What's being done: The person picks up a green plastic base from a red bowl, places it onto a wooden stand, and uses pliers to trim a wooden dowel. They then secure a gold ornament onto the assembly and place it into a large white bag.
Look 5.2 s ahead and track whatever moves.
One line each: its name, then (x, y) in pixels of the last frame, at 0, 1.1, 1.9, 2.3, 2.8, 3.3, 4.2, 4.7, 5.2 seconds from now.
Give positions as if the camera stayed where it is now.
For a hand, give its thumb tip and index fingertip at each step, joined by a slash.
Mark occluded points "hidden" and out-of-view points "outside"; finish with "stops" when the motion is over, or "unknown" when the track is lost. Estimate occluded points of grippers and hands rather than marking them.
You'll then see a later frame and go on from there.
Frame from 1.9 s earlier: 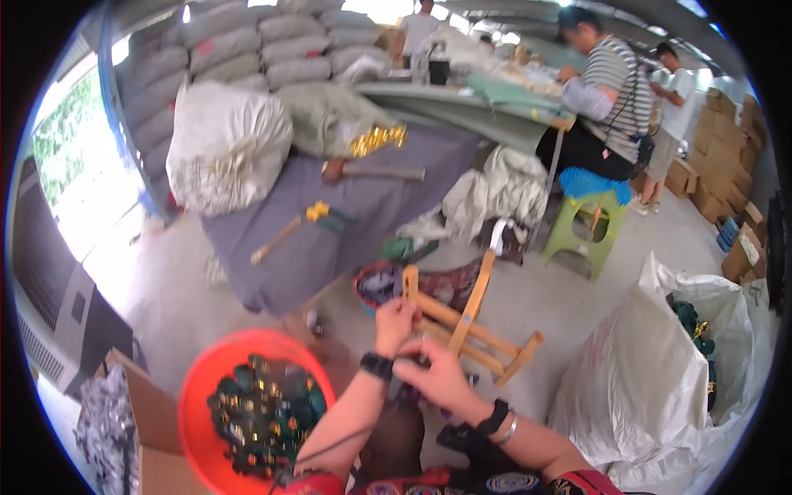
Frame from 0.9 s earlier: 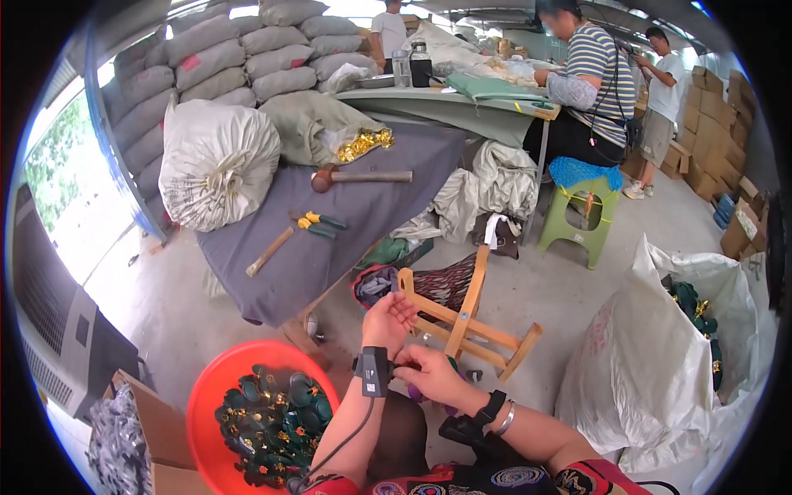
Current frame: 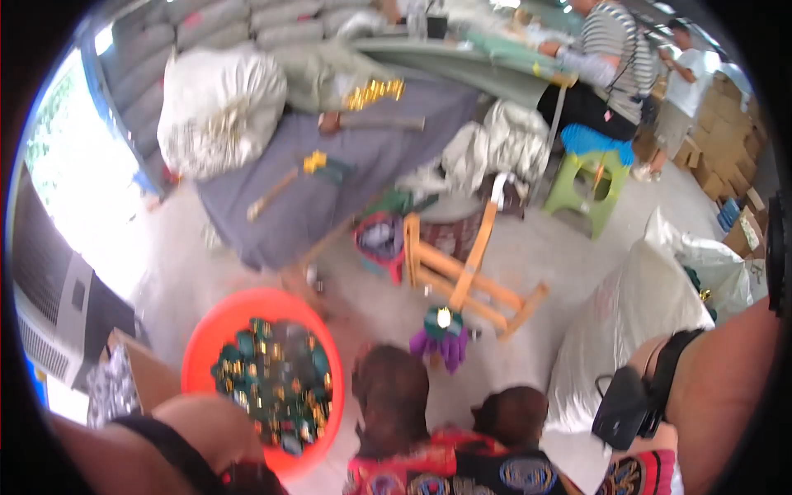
wooden dowel: (272, 196) (257, 200) (392, 300) (504, 304) (496, 304) (493, 285) (491, 286) (493, 291) (512, 283)
green base with gold ornament: (443, 322) (443, 322) (443, 322) (443, 322) (443, 326) (434, 296) (416, 272) (425, 278) (436, 293)
left hand: (156, 247)/(194, 130) (246, 204)/(239, 197) (403, 309)/(405, 300) (423, 337)/(430, 296) (443, 346)/(457, 315) (433, 291)/(439, 285) (405, 267)/(427, 257) (417, 272)/(438, 266) (426, 281)/(442, 281)
right hand: (599, 233)/(629, 138) (436, 311)/(434, 283) (419, 316)/(403, 272) (490, 299)/(492, 297) (484, 293)/(492, 288) (479, 274)/(483, 277) (487, 272)/(473, 278) (493, 282)/(483, 267) (502, 281)/(495, 278)

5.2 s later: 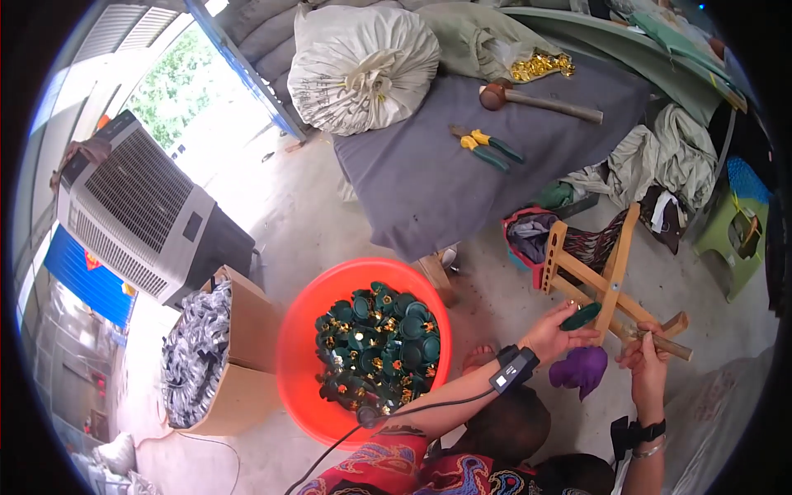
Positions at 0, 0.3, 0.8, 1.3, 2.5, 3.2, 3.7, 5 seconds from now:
wooden dowel: (656, 340) (640, 325) (637, 334) (632, 335) (615, 358) (620, 359) (619, 344) hidden
yellow and green pliers: (483, 145) (483, 145) (483, 145) (483, 145) (483, 145) (470, 139) (605, 176) (611, 343)
green base with gold ornament: (579, 317) (562, 297) (566, 309) (561, 308) hidden (602, 369) (599, 357) hidden
left hand: (574, 301)/(589, 304) (551, 291)/(576, 287) (556, 297)/(581, 300) (552, 297)/(576, 300) (595, 362)/(607, 348) (605, 365)/(613, 353) (600, 359)/(610, 343) (595, 360)/(602, 345)
right hand: (647, 333)/(641, 324) (647, 313)/(633, 316) (653, 323)/(632, 324) (648, 321)/(626, 326) (597, 357)/(606, 335) (470, 157)/(488, 138) (597, 228)/(596, 170) (602, 376)/(621, 335)

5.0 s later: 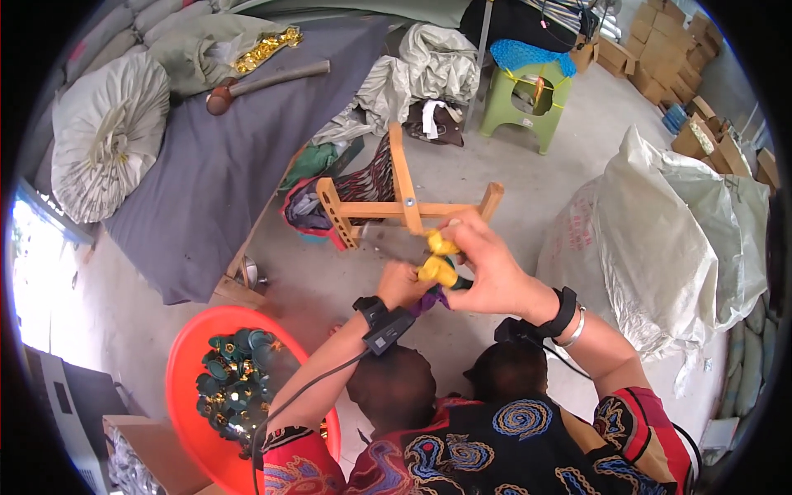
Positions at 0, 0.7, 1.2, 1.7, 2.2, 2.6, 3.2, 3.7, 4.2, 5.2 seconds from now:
wooden dowel: hidden (455, 266) (446, 269) (437, 272) (435, 272) (445, 233) (448, 244) (475, 229) (452, 225) (435, 249)
yellow and green pliers: (436, 256) (486, 244) (480, 243) (474, 243) (471, 238) (501, 204) (480, 236) (454, 261) (433, 261) (491, 253)
green base with gold ornament: hidden hidden hidden hidden hidden (321, 285) (429, 267) (431, 284) (430, 287) (445, 274)
left hand: (440, 277)/(437, 261) (511, 185)/(522, 184) (675, 163)/(663, 110) (252, 401)/(244, 396) (284, 379)/(277, 379) (315, 306)/(318, 289) (417, 285)/(430, 274) (412, 292)/(426, 280) (398, 286)/(388, 278) (439, 269)/(430, 255)
right hand: (449, 288)/(440, 244) (467, 262)/(471, 235) (459, 276)/(466, 254) (468, 260)/(461, 241) (467, 260)/(463, 233) (487, 231)/(485, 199) (479, 267)/(479, 217) (465, 283)/(460, 242) (452, 284)/(441, 241) (529, 267)/(521, 198)

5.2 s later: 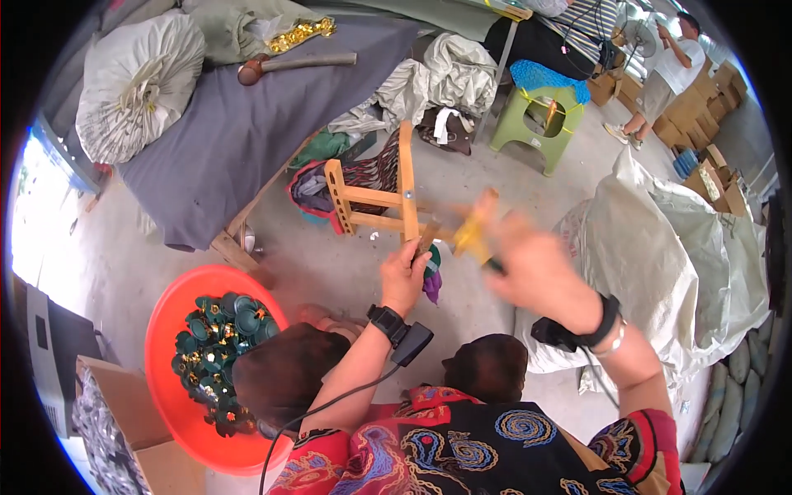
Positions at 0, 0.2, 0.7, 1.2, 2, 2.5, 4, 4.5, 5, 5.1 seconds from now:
wooden dowel: (426, 239) (428, 228) (428, 232) (446, 217) (492, 182) (346, 92) (215, 102) (221, 116) (172, 80) (228, 63)
yellow and green pliers: (471, 235) (491, 219) (461, 215) (492, 207) (557, 191) (476, 263) (200, 155) stops
green base with gold ornament: (431, 259) (429, 258) (434, 255) (696, 222) hidden hidden hidden hidden hidden hidden
left hand: (426, 258)/(420, 244) (425, 256)/(419, 242) (422, 251)/(420, 235) (687, 214)/(693, 185) (496, 201)/(484, 189) (355, 116)/(338, 122) (207, 136)/(200, 140) (235, 89)/(243, 96) (217, 76)/(236, 84) (263, 57)/(268, 63)
right hand: (507, 257)/(503, 188) (497, 264)/(489, 203) (447, 244)/(461, 197) (513, 268)/(522, 244) (513, 206)/(517, 178) (466, 283)/(469, 251) (209, 248)/(207, 248) (235, 255)/(245, 235) (280, 274)/(276, 237) (308, 275)/(298, 235)

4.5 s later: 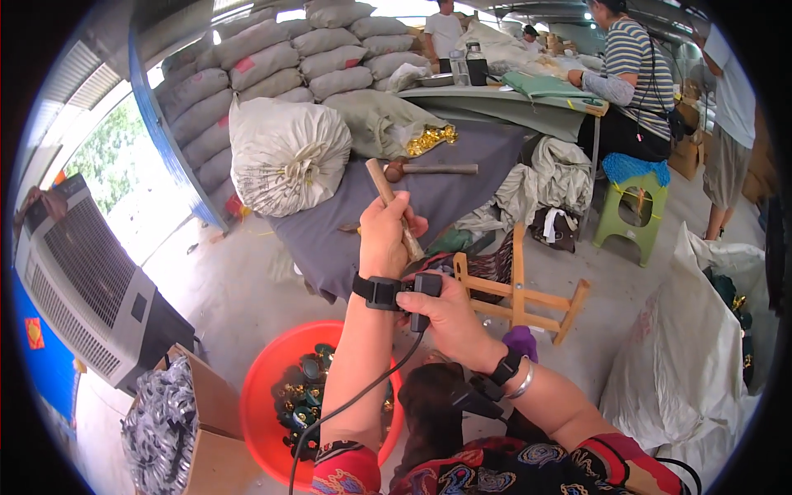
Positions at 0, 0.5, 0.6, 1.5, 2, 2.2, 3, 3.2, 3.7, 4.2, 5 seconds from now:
wooden dowel: (394, 208) (365, 178) (406, 178) (434, 214) (452, 292) (455, 298) (567, 286) (567, 289) (564, 285) (559, 282) (551, 310)
left hand: (404, 192)/(408, 198) (398, 184)/(408, 191) (430, 180)/(431, 183) (444, 231)/(436, 223) (453, 314)/(430, 266) (446, 334)/(430, 287) (336, 456)/(329, 452) (339, 462)/(334, 459) (347, 448)/(345, 450) (345, 438)/(334, 436) (513, 322)/(512, 305)
right hand: (403, 295)/(409, 286) (428, 314)/(427, 293) (447, 315)/(442, 293) (456, 325)/(447, 301) (448, 303)/(439, 290) (457, 295)/(450, 289) (562, 265)/(555, 262) (553, 274)/(551, 266) (551, 284)/(552, 279) (546, 278)/(548, 278) (521, 317)/(514, 300)

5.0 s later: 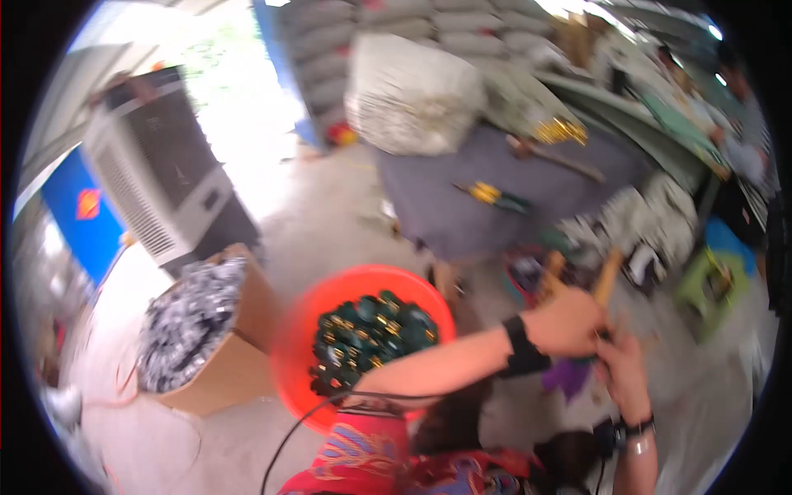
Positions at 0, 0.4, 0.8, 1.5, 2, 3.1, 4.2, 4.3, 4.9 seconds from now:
wooden dowel: (619, 344) (609, 355) (602, 362) (596, 362) (630, 350) (615, 346) (600, 341) (605, 344) (594, 351)
green base with gold ornament: hidden (592, 336) (584, 349) (585, 350) (587, 359) (588, 364) (576, 366) (582, 366) hidden
left hand: (593, 343)/(598, 325) (565, 334)/(566, 316) (527, 253)/(528, 235) (581, 360)/(590, 337) (583, 364)/(594, 338) (591, 364)/(594, 352) stops
right hand: (599, 340)/(598, 321) (600, 338)/(600, 336) (591, 351)/(590, 350) (584, 352)/(585, 348) (630, 328)/(627, 333) (608, 332)/(605, 347) (594, 340)/(592, 346) (594, 339)/(592, 346) (604, 265)/(600, 217)

